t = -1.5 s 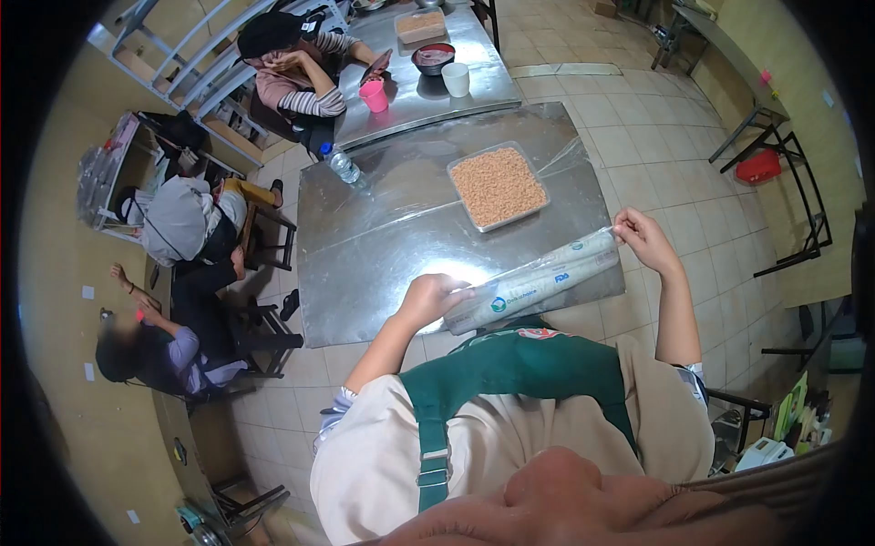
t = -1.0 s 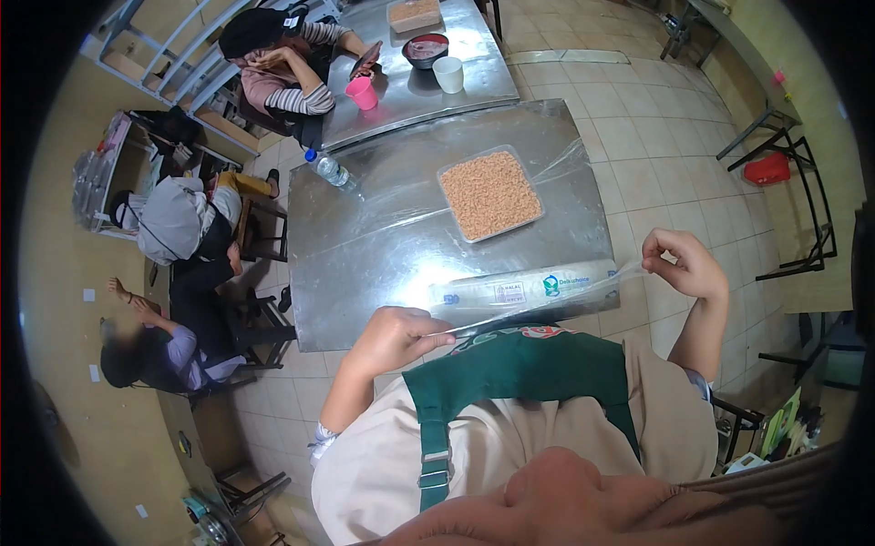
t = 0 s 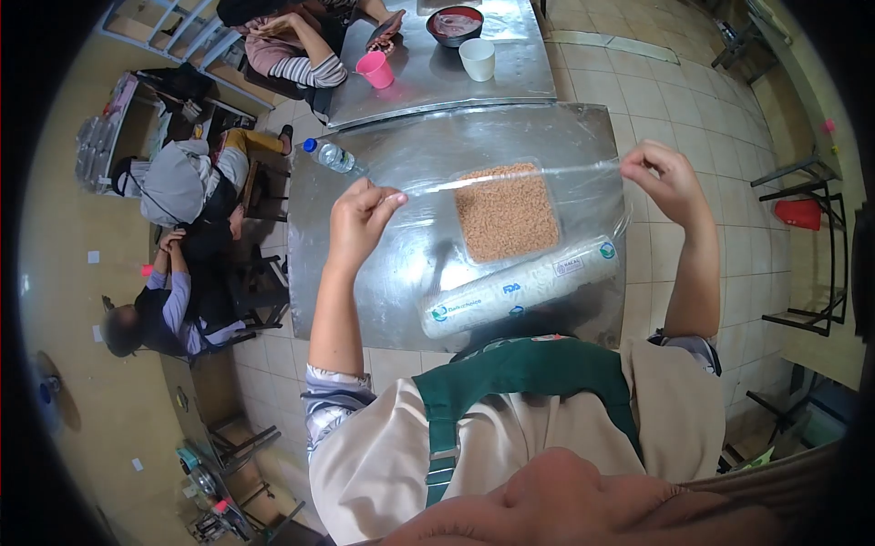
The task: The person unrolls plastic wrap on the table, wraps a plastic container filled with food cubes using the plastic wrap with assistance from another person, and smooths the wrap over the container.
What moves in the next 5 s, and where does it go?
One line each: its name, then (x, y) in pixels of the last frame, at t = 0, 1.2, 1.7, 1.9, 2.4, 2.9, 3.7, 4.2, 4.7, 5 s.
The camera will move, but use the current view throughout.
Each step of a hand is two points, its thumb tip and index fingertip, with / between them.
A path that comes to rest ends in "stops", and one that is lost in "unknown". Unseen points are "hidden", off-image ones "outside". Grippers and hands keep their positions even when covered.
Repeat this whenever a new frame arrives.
left hand: (403, 202)/(397, 198) (440, 181)/(437, 181) (443, 220)/(447, 213) (442, 209)/(452, 208) (448, 205)/(456, 215) (453, 207)/(448, 192) (464, 193)/(444, 178) (420, 281)/(408, 262) (434, 303)/(433, 303) (435, 298)/(434, 316)
right hand: (627, 172)/(629, 172) (549, 149)/(553, 150) (557, 194)/(556, 193) (557, 184)/(555, 187) (552, 179)/(552, 191) (548, 186)/(542, 190) (535, 171)/(543, 154) (611, 240)/(609, 238) (604, 263)/(613, 256) (606, 267)/(614, 257)

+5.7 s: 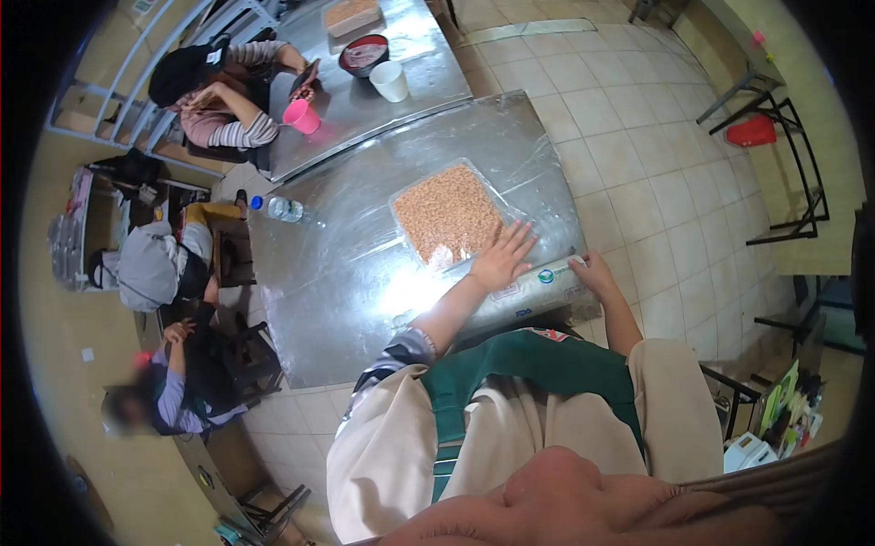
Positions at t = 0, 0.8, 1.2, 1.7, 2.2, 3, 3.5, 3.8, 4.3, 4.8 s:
roll of plastic wrap: (506, 302) (498, 302) (497, 303) (497, 303) (497, 303) (501, 299) (492, 312) (509, 325) (537, 340) (602, 347)
left hand: (531, 267)/(534, 237) (538, 266)/(547, 236) (538, 265)/(547, 236) (537, 262)/(546, 233) (535, 261)/(543, 233) (530, 252)/(529, 224) (528, 250)/(535, 228) (518, 238)/(525, 215) (519, 235)/(526, 213) (522, 246)/(531, 223)
right hand: (570, 263)/(582, 262) (572, 264)/(578, 268) (555, 265)/(566, 256) (573, 253)/(574, 247) (578, 254)/(573, 252) (574, 271)/(566, 277) (581, 314)/(570, 315) (597, 347)/(585, 344) (616, 369)/(606, 364) (685, 388)/(688, 389)

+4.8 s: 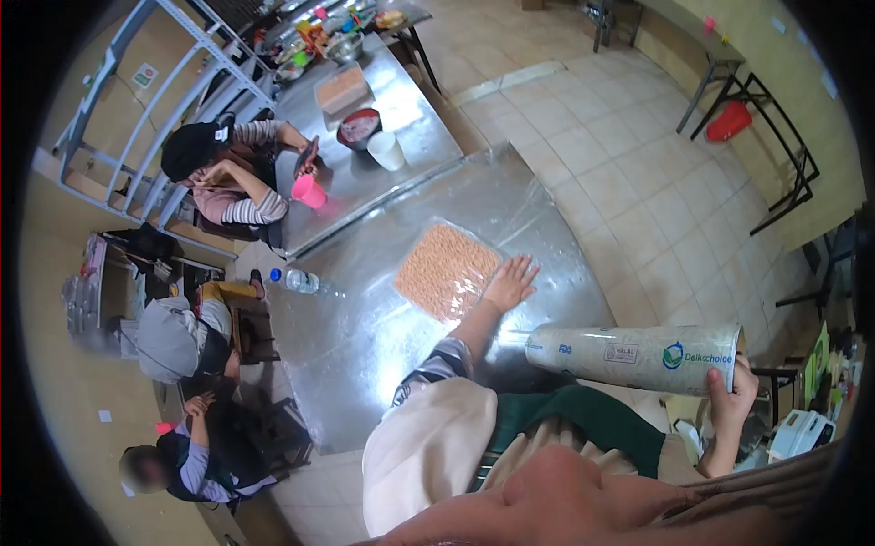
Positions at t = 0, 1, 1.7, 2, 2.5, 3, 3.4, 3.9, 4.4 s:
roll of plastic wrap: (622, 356) (499, 147) stops
clear container of food cubes: (447, 272) (447, 272) (447, 272) (447, 272) (447, 273) (447, 274) (449, 276) (452, 339) (464, 359)
left hand: (532, 287)/(536, 264) (539, 300)/(539, 270) (538, 296)/(536, 271) (534, 297)/(535, 277) (530, 307)/(529, 300) (428, 312)/(422, 303) (405, 256)/(406, 259) (438, 383)/(443, 391) (401, 332)/(401, 329)
right hand: (712, 370)/(716, 371) (479, 110)/(504, 104) (470, 189)/(451, 182) (499, 266)/(496, 255) (500, 259)/(499, 257) (511, 269)/(509, 262) (493, 289)/(501, 263) (455, 296)/(450, 298) (481, 293)/(481, 298)

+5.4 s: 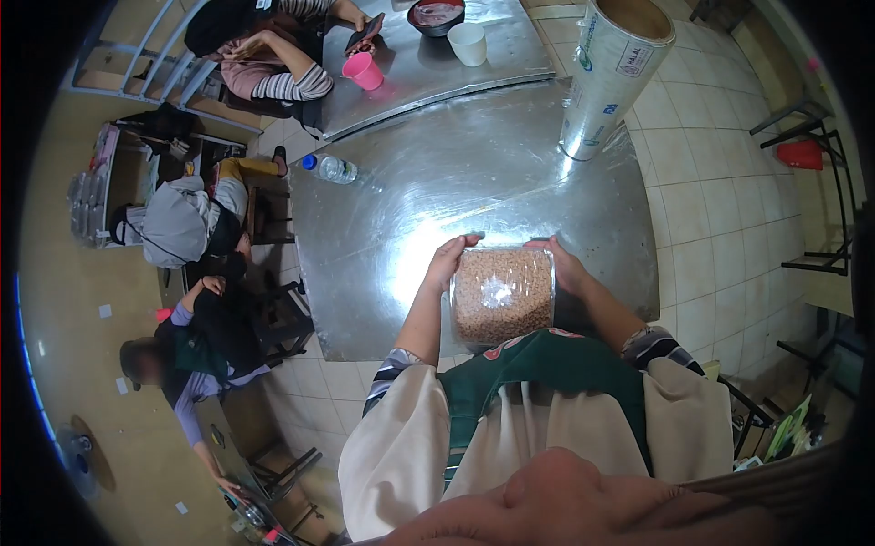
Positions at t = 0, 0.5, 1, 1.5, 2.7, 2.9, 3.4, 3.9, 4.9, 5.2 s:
left hand: (459, 232)/(478, 240) (422, 272)/(449, 260) (434, 305)/(463, 291) (460, 326)/(468, 316) (500, 305)/(489, 275) (500, 305)/(488, 276) (500, 267)/(493, 240) (498, 265)/(488, 239) (461, 326)/(467, 316) (469, 335)/(472, 324)
right hand: (552, 235)/(525, 246) (563, 246)/(542, 237) (561, 282)/(539, 272) (557, 319)/(548, 313) (503, 310)/(508, 280) (504, 309)/(508, 281) (506, 265)/(506, 237) (516, 260)/(518, 235) (541, 310)/(554, 289) (541, 324)/(548, 310)

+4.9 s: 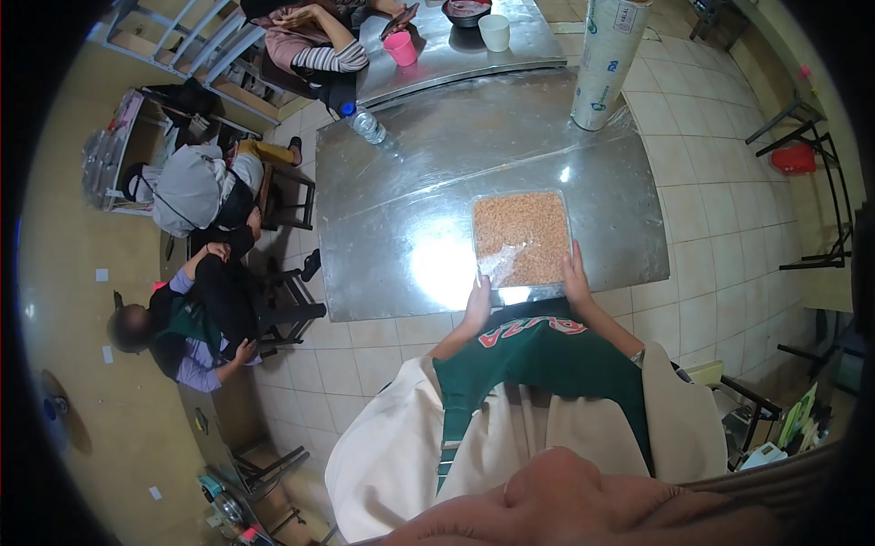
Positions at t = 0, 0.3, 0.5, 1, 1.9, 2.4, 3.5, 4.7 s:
clear container of food cubes: (521, 239) (522, 241) (522, 240) (519, 242) (520, 281) (532, 254) (801, 390) (803, 135)
left hand: (480, 276)/(484, 272) (488, 283)/(491, 277) (486, 282)/(492, 282) (460, 261)/(464, 257) (487, 281)/(503, 285) (464, 265)/(485, 253) (766, 334)/(769, 339) (774, 94)/(765, 96)
right hand: (560, 258)/(570, 244) (560, 270)/(565, 264) (567, 267)/(566, 265) (571, 269)/(567, 269) (567, 276)/(553, 271) (602, 260)/(588, 240) (818, 421)/(820, 387) (798, 130)/(791, 131)

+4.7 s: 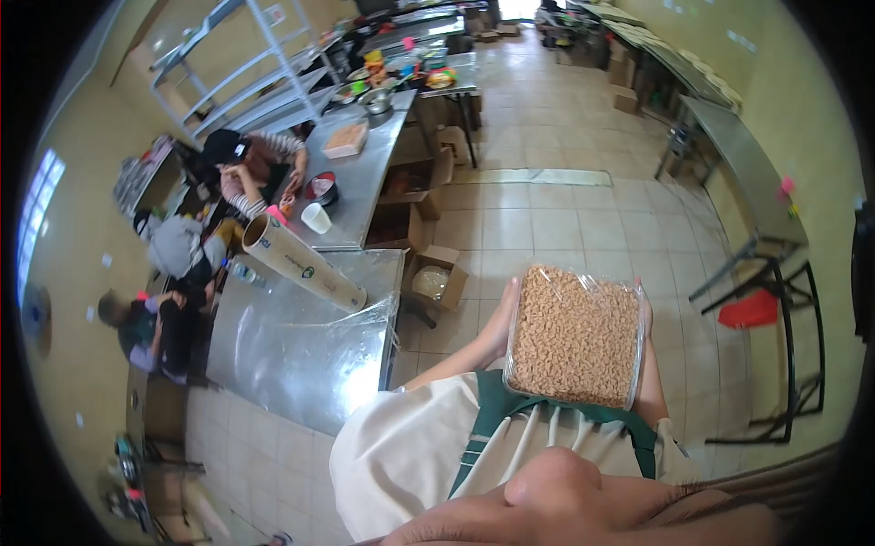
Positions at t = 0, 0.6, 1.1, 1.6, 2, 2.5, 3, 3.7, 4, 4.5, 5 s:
clear container of food cubes: (576, 337) (504, 210) (455, 142) (431, 118) (380, 143) (363, 164) (364, 168) (356, 159) (351, 157) stops
clear container of food cubes: (346, 138) (346, 138) (346, 138) (346, 138) (346, 138) (346, 138) (346, 138) (366, 128) (375, 124) (378, 121) (391, 126)
left hand: (506, 281)/(527, 279) (423, 162)/(468, 166) (391, 106)/(437, 111) (373, 120)/(401, 120) (353, 153)/(358, 156) (351, 172)/(341, 183) (367, 184)/(370, 191) (356, 174)/(360, 179) (352, 172)/(357, 176) (351, 167)/(353, 172) (384, 145)/(384, 162)
right hand: (621, 317)/(595, 322) (516, 165)/(504, 172) (465, 106)/(459, 110) (429, 90)/(421, 100) (375, 127)/(373, 136) (360, 147)/(357, 155) (360, 138)/(368, 146) (388, 122)/(389, 125) (400, 121)/(399, 122) (400, 118)/(401, 118) (418, 123)/(413, 123)

